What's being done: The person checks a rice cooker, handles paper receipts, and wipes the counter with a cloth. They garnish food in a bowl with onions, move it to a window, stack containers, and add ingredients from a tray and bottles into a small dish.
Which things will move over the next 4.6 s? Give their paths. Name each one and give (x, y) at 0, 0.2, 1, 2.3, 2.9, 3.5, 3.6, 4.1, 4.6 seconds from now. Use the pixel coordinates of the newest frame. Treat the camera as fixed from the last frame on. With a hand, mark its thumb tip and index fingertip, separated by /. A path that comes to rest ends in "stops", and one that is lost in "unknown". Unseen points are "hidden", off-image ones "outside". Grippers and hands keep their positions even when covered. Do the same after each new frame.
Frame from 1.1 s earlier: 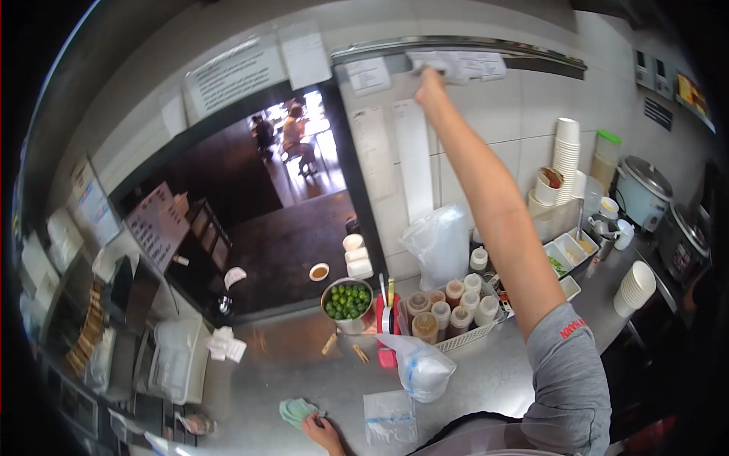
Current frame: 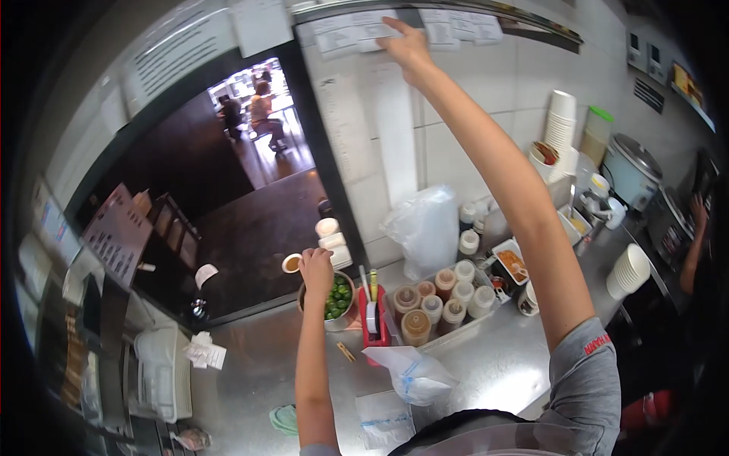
small white square dish: (327, 227) (331, 246) (426, 254) (510, 331) (482, 360) (483, 360) (486, 362) (483, 363) (493, 358)
squeeze bottle of orange sauce: hidden hidden hidden hidden (497, 263) (582, 301) (576, 298) (546, 338) (533, 335)
left hand: (330, 260)/(330, 254) (336, 263)/(334, 262) (437, 240)/(434, 233) (517, 341)/(497, 320) (491, 367)/(467, 348) (491, 367)/(476, 341) (486, 383)/(475, 350) (478, 378)/(476, 342) (494, 374)/(480, 339)
right hand: (377, 41)/(382, 24) (443, 91)/(438, 79) (545, 249)/(544, 249) (513, 312)/(503, 309) (501, 265)/(498, 236) (603, 260)/(603, 246) (593, 274)/(590, 267) (563, 310)/(563, 302) (522, 346)/(539, 317)

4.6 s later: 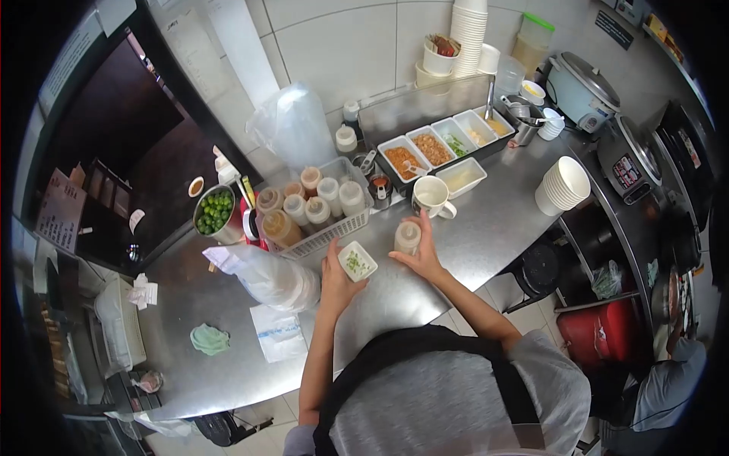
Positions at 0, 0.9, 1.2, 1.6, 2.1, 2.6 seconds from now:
small white square dish: (357, 262) (360, 260) (361, 259) (362, 259) (358, 257) (203, 251)
squeeze bottle of orange sauce: (407, 238) (379, 237) (379, 235) (382, 234) (395, 228) (326, 146)
left hand: (364, 281)/(336, 239) (368, 278)/(339, 236) (369, 278)/(340, 235) (371, 277)/(341, 235) (374, 281)/(331, 224) (215, 280)/(169, 219)
right hand: (395, 251)/(411, 218) (384, 232)/(379, 227) (383, 231)/(380, 226) (387, 228)/(381, 223) (410, 248)/(383, 220) (321, 157)/(324, 124)

